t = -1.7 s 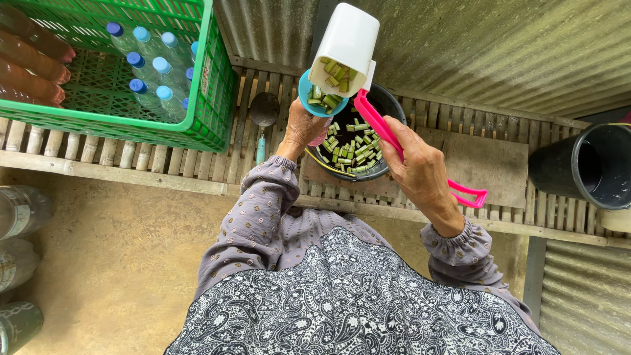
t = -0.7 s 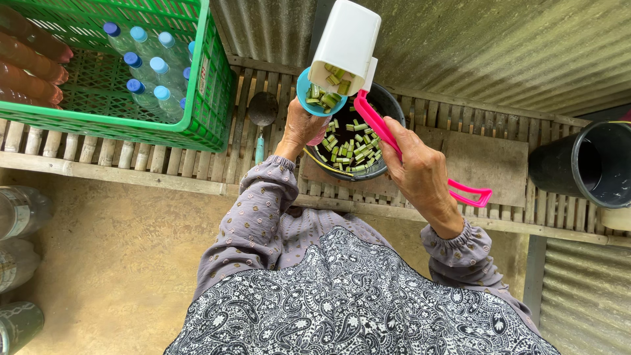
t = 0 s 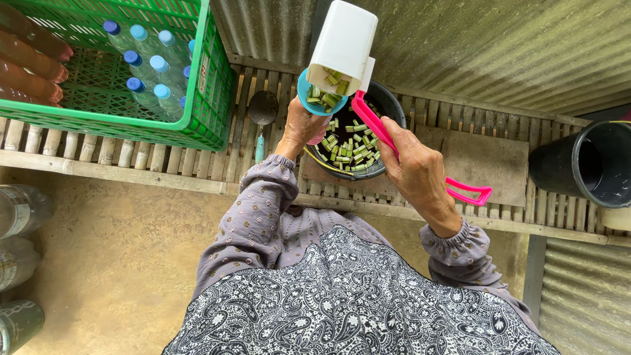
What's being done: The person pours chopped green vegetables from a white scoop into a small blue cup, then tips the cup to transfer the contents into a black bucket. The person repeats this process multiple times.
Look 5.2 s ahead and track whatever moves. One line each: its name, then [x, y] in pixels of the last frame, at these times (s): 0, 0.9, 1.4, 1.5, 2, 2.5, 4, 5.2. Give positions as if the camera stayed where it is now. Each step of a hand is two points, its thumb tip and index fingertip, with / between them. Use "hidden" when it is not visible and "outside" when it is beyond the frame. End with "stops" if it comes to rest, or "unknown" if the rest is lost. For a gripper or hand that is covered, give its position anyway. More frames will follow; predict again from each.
white scoop with pink handle: [344, 52] [370, 92] [352, 118] [356, 118] [382, 75] [352, 56] stops
small blue funnel: [320, 96] [317, 89] [310, 90] [309, 88] [319, 87] [321, 90] stops
right hand: [378, 143]/[386, 117] [388, 142]/[389, 132] [365, 145]/[367, 144] [373, 145]/[372, 143] [420, 151]/[416, 131] [394, 140]/[394, 115] [386, 142]/[390, 115] [383, 141]/[388, 116]

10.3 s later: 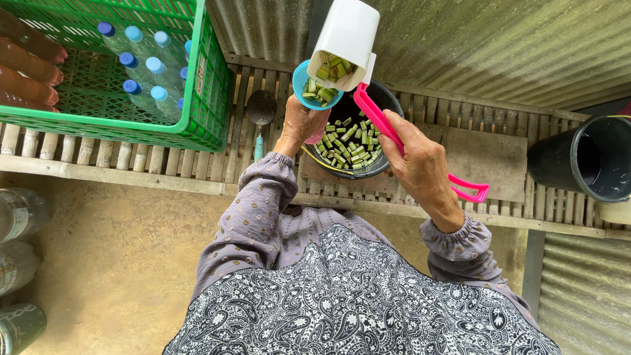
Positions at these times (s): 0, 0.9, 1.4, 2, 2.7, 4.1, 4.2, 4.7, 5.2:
white scoop with pink handle: [345, 49] [346, 49] [345, 50] [358, 57] [366, 106] [387, 80] stops
small blue funnel: [317, 88] [318, 89] [323, 92] [319, 89] [311, 91] [332, 94] [333, 95] [365, 125] [338, 156]
plastic bottle of pink liquid: [313, 130] [312, 131] [311, 133] [313, 131] [320, 123] [310, 124] [311, 124] [326, 112] [320, 111]
left hand: [331, 98]/[327, 94] [331, 100]/[328, 93] [336, 102]/[328, 92] [334, 103]/[327, 93] [332, 106]/[327, 93] [340, 124]/[338, 101] [341, 125]/[338, 101] [342, 125]/[335, 101] [336, 123]/[331, 98]
right hand: [381, 137]/[387, 111] [382, 137]/[387, 112] [381, 138]/[387, 113] [389, 145]/[392, 121] [359, 153]/[366, 144] [335, 125]/[336, 114] [334, 125]/[337, 114] [369, 137]/[370, 137] [350, 161]/[348, 164]

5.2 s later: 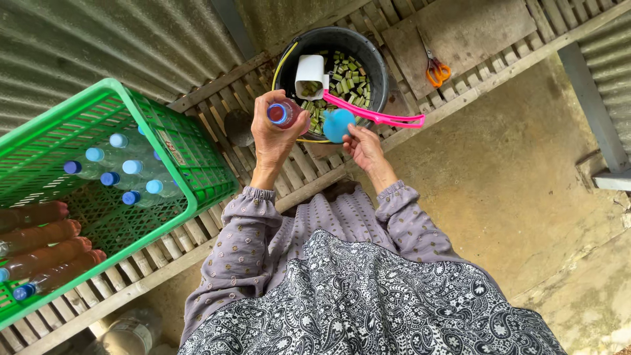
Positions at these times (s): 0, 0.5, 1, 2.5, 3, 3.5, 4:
small blue funnel: [338, 125] [372, 58] [323, 98] hidden hidden hidden hidden
plastic bottle of pink liquid: [284, 114] [246, 148] [183, 230] [257, 176] [277, 150] [279, 143] [280, 142]
light blue bottle cap: hidden hidden [297, 82] [266, 164] [273, 150] [273, 141] [278, 135]
left hand: [307, 113]/[285, 96] [256, 143]/[226, 135] [187, 235]/[149, 245] [276, 172]/[248, 155] [296, 145]/[273, 129] [299, 143]/[279, 125] [302, 147]/[273, 119]
right hand: [352, 122]/[352, 126] [389, 64]/[387, 57] [328, 93]/[327, 80] [273, 178]/[252, 163] [283, 153]/[260, 149] [274, 155]/[262, 141] [277, 152]/[264, 130]

